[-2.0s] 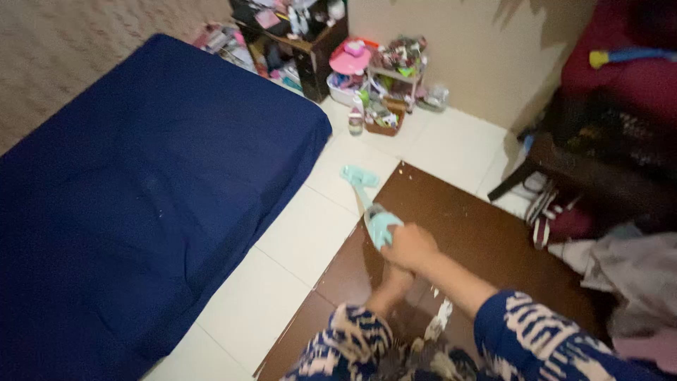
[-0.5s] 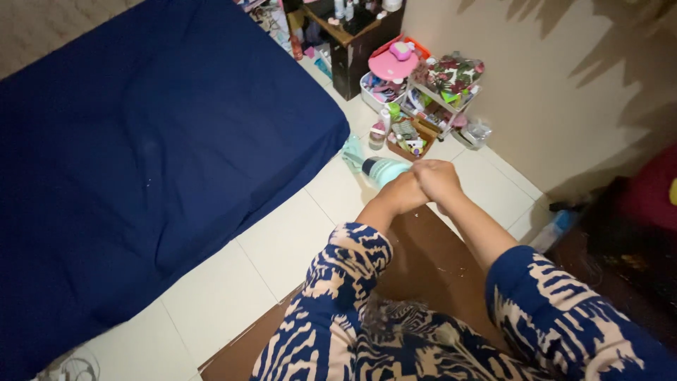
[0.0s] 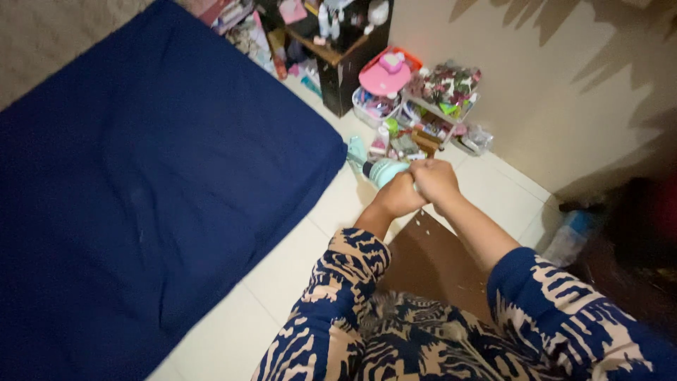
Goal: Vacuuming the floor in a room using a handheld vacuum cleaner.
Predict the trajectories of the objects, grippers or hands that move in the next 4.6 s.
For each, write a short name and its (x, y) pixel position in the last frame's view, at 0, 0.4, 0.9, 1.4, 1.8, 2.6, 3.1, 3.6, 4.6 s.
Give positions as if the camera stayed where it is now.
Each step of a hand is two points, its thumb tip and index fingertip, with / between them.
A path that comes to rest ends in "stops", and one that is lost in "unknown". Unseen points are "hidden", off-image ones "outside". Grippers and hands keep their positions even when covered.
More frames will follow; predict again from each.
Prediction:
mint green stick vacuum cleaner: (381, 171) (362, 132) (364, 121) (359, 118) (361, 116) (338, 102) (295, 92) (293, 82) (295, 82)
left hand: (435, 196)/(424, 182) (418, 139)/(410, 138) (422, 126)/(418, 126) (423, 107)/(418, 121) (422, 126)/(417, 124) (396, 90)/(393, 88) (363, 72)/(357, 75) (356, 74)/(354, 71) (344, 71)/(342, 69)
right hand: (413, 166)/(409, 172) (385, 125)/(392, 120) (382, 114)/(381, 108) (387, 99)/(388, 96) (393, 111)/(391, 105) (365, 79)/(372, 81) (330, 49)/(332, 54) (321, 48)/(324, 56) (316, 48)/(320, 53)

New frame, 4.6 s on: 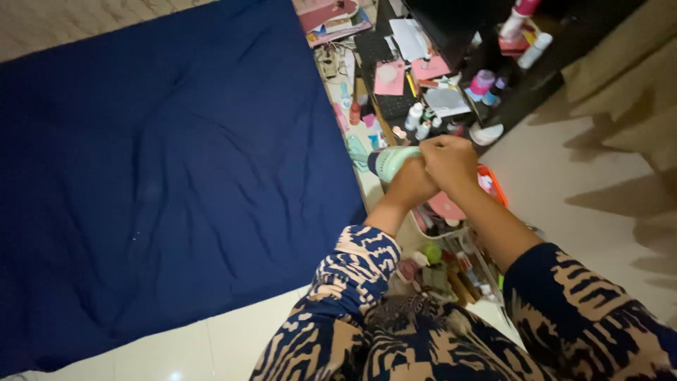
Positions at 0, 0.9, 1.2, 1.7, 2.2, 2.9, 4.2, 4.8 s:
mint green stick vacuum cleaner: (386, 163) (381, 138) (384, 140) (382, 138) (379, 136) (374, 132) (407, 181) (413, 199)
left hand: (445, 174)/(442, 167) (434, 167)/(430, 156) (441, 164)/(437, 146) (438, 161)/(439, 139) (441, 158)/(439, 151) (441, 148)/(443, 137) (482, 185)/(476, 179) (487, 213)/(473, 211)
right hand: (426, 142)/(426, 145) (407, 142)/(410, 137) (413, 132)/(417, 134) (413, 126)/(419, 129) (421, 120)/(422, 127) (407, 133)/(404, 127) (434, 160)/(444, 164) (439, 171)/(444, 179)

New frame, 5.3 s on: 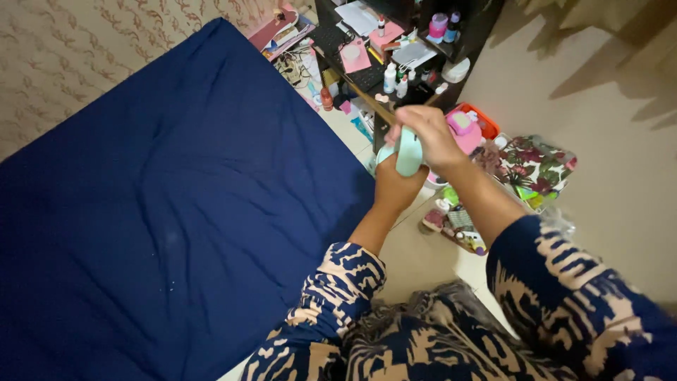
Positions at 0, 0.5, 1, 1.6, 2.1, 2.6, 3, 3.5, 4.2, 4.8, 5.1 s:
mint green stick vacuum cleaner: (387, 158) (385, 151) (401, 150) (435, 161) (463, 180) (456, 194) (439, 215) (427, 265) outside (465, 362) (449, 335)
left hand: (425, 166)/(419, 160) (429, 166)/(425, 159) (445, 167)/(441, 158) (463, 187)/(459, 179) (474, 205)/(470, 197) (467, 218)/(464, 209) (452, 237)/(446, 230) (455, 284)/(447, 272) outside outside/(487, 363) (446, 351)/(453, 343)
right hand: (401, 111)/(398, 135) (403, 110)/(407, 131) (418, 113)/(422, 132) (453, 123)/(456, 144) (488, 146)/(487, 163) (479, 155)/(480, 173) (451, 175)/(456, 191) (423, 237)/(434, 252) outside (465, 349)/(501, 345) (435, 336)/(436, 332)

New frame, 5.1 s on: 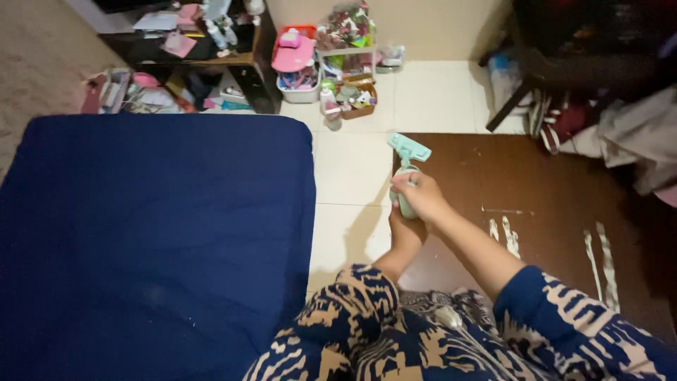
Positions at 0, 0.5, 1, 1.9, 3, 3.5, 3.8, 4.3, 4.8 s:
mint green stick vacuum cleaner: (405, 182) (402, 182) (412, 158) (443, 138) (419, 128) (402, 96) (401, 89) (426, 107) (436, 123)
left hand: (412, 198)/(413, 191) (432, 210)/(437, 199) (439, 203)/(438, 185) (457, 190)/(456, 167) (401, 154)/(417, 151) (383, 124)/(397, 120) (386, 117)/(398, 113) (410, 130)/(426, 128) (416, 146)/(433, 142)
right hand: (393, 181)/(394, 183) (377, 196)/(382, 191) (396, 176)/(401, 175) (453, 137)/(452, 142) (395, 136)/(396, 141) (378, 93)/(381, 101) (379, 86)/(383, 94) (404, 102)/(405, 108) (410, 117)/(412, 128)

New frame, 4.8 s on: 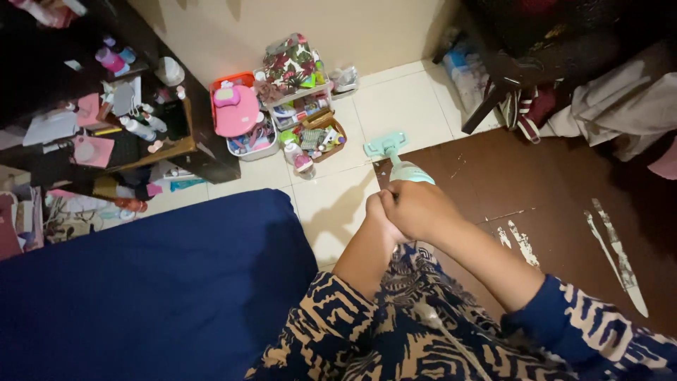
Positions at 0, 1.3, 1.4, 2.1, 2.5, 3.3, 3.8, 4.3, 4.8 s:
mint green stick vacuum cleaner: (408, 176) (411, 96) (412, 94) (405, 93) (411, 106) (464, 116) (515, 128) (499, 104) (492, 110)
left hand: (390, 192)/(407, 185) (386, 122)/(399, 118) (385, 122)/(400, 119) (390, 119)/(405, 117) (399, 129)/(417, 126) (440, 136)/(460, 132) (481, 143)/(500, 140) (474, 128)/(490, 127) (466, 135)/(483, 135)
right hand: (383, 194)/(387, 198) (389, 97)/(394, 108) (387, 98)/(392, 110) (388, 94)/(389, 101) (393, 104)/(393, 112) (464, 122)/(458, 132) (524, 138)/(517, 141) (504, 114)/(495, 118) (492, 117)/(484, 123)

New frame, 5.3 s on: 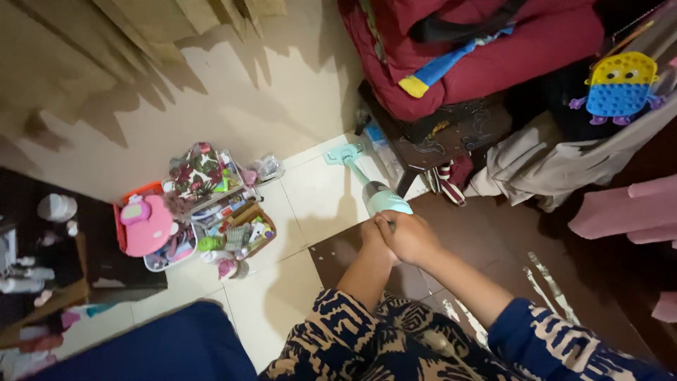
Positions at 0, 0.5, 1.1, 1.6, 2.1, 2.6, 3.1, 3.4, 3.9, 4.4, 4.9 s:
mint green stick vacuum cleaner: (383, 200) (409, 227) (408, 248) (369, 234) (360, 238) (430, 278) (465, 316) (436, 287) (368, 248) (388, 260) (506, 329)
left hand: (375, 215)/(390, 212) (401, 240)/(414, 235) (400, 260)/(414, 254) (368, 252)/(383, 247) (360, 255)/(373, 250) (414, 285)/(427, 271) (443, 325)/(463, 305) (421, 296)/(442, 280) (365, 263)/(382, 254) (383, 270)/(395, 259) (485, 333)/(499, 304)
right hand: (377, 219)/(376, 221) (415, 256)/(411, 258) (418, 281)/(413, 282) (374, 260)/(372, 261) (360, 267)/(361, 268) (450, 320)/(441, 320) (487, 371)/(476, 361) (454, 336)/(445, 330) (371, 282)/(368, 283) (403, 293)/(399, 291) outside/(539, 377)

